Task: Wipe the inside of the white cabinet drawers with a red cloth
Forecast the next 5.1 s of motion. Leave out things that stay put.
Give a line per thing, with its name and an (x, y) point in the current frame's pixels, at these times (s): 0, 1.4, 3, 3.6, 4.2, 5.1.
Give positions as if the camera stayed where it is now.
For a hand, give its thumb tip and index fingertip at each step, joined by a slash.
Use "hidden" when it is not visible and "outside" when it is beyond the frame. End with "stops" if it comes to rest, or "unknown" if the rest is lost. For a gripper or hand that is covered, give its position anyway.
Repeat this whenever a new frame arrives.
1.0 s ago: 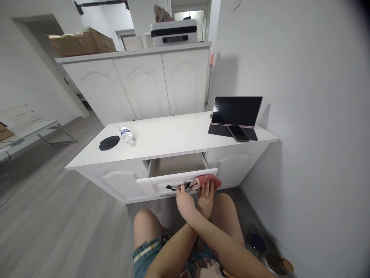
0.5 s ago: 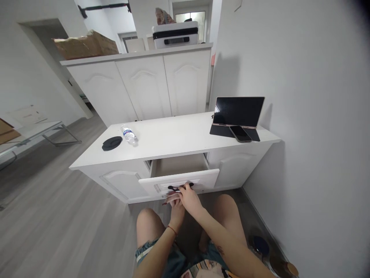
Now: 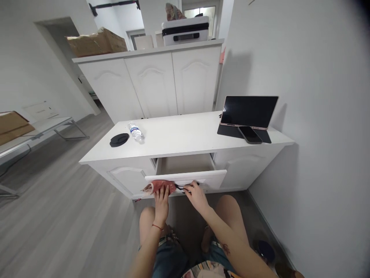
red patterned cloth: (162, 186) (166, 214) (178, 242) (173, 218) (177, 225) hidden
white drawer with black handle: (186, 180) (185, 164) stops
white drawer with black handle: hidden (184, 181) (184, 181) (184, 180) (188, 190) (191, 206)
left hand: (162, 200)/(168, 186) (157, 219)/(148, 206) (169, 242)/(169, 233) (170, 216)/(167, 212) (169, 220)/(169, 218) unknown
right hand: (185, 189)/(183, 188) (184, 168)/(183, 168) (197, 234)/(191, 225) (191, 187)/(187, 181) (191, 201)/(188, 197) (193, 222)/(191, 224)

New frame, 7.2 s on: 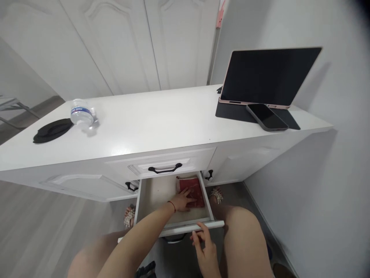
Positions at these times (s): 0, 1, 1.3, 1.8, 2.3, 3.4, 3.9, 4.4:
red patterned cloth: (191, 192) (163, 184) (158, 185) (164, 203) (186, 210) (149, 212) (198, 204) (195, 197)
white drawer with black handle: (173, 221) (173, 220) (172, 227) (172, 231) (173, 234) (170, 234) (170, 210) (170, 210)
left hand: (189, 213)/(196, 200) (167, 190)/(165, 175) (158, 195)/(162, 181) (169, 216)/(172, 202) (191, 223)/(196, 218) (148, 232)/(149, 215) (203, 222)/(209, 202) (196, 206)/(204, 193)
right hand: (196, 234)/(196, 224) (194, 228)/(194, 227) (194, 230)/(193, 228) (194, 230)/(194, 229) (194, 231)/(194, 228) (188, 235)/(189, 232) unknown

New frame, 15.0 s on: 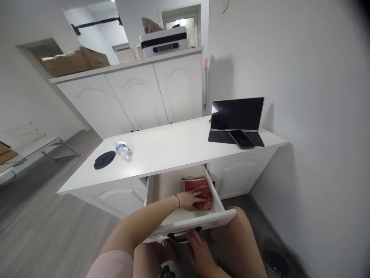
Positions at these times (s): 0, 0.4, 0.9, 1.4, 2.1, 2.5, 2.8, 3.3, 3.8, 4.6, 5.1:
red patterned cloth: (198, 193) (192, 177) (187, 175) (168, 179) (167, 198) (167, 211) (174, 210) (210, 206) (214, 215) (149, 234) (152, 231)
white drawer with black handle: (184, 218) (184, 216) (184, 217) (184, 218) (184, 220) (184, 221) (184, 221) (183, 222) (178, 228) (181, 232) (182, 230)
left hand: (196, 211)/(206, 201) (195, 191)/(199, 180) (187, 181)/(194, 176) (168, 186)/(174, 177) (161, 211)/(172, 202) (161, 227)/(176, 222) (170, 221)/(184, 222) (199, 215)/(218, 208) (216, 234)/(227, 219) (142, 256)/(153, 231) (155, 259)/(160, 236)
right hand: (191, 245)/(183, 236) (192, 245)/(183, 236) (193, 246)/(184, 236) (192, 244)/(184, 235) (192, 243)/(184, 234) (192, 243)/(184, 234) (191, 242)/(184, 234) (192, 243)/(183, 234) (196, 259)/(189, 249) (192, 251)/(186, 238) (190, 240)/(185, 235)

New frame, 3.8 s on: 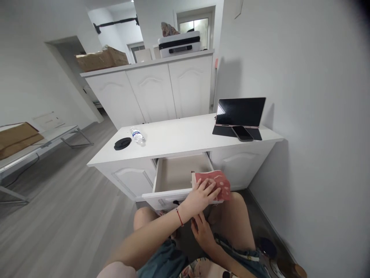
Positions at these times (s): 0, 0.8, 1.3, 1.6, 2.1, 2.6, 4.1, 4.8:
red patterned cloth: (212, 185) (160, 195) (163, 194) (179, 188) (214, 187) (183, 198) hidden (147, 202)
white drawer with black handle: (183, 192) (186, 193) (186, 192) (187, 188) (184, 186) stops
left hand: (212, 198)/(222, 188) (155, 210)/(164, 192) (163, 215)/(169, 197) (183, 206)/(188, 193) (211, 207)/(217, 197) (174, 209)/(184, 197) unknown
right hand: (195, 221)/(190, 214) (192, 214)/(188, 205) (191, 206)/(187, 202) (193, 207)/(189, 200) (200, 225)/(197, 211) (205, 215)/(204, 208) (220, 199)/(219, 195) (190, 200)/(186, 197)

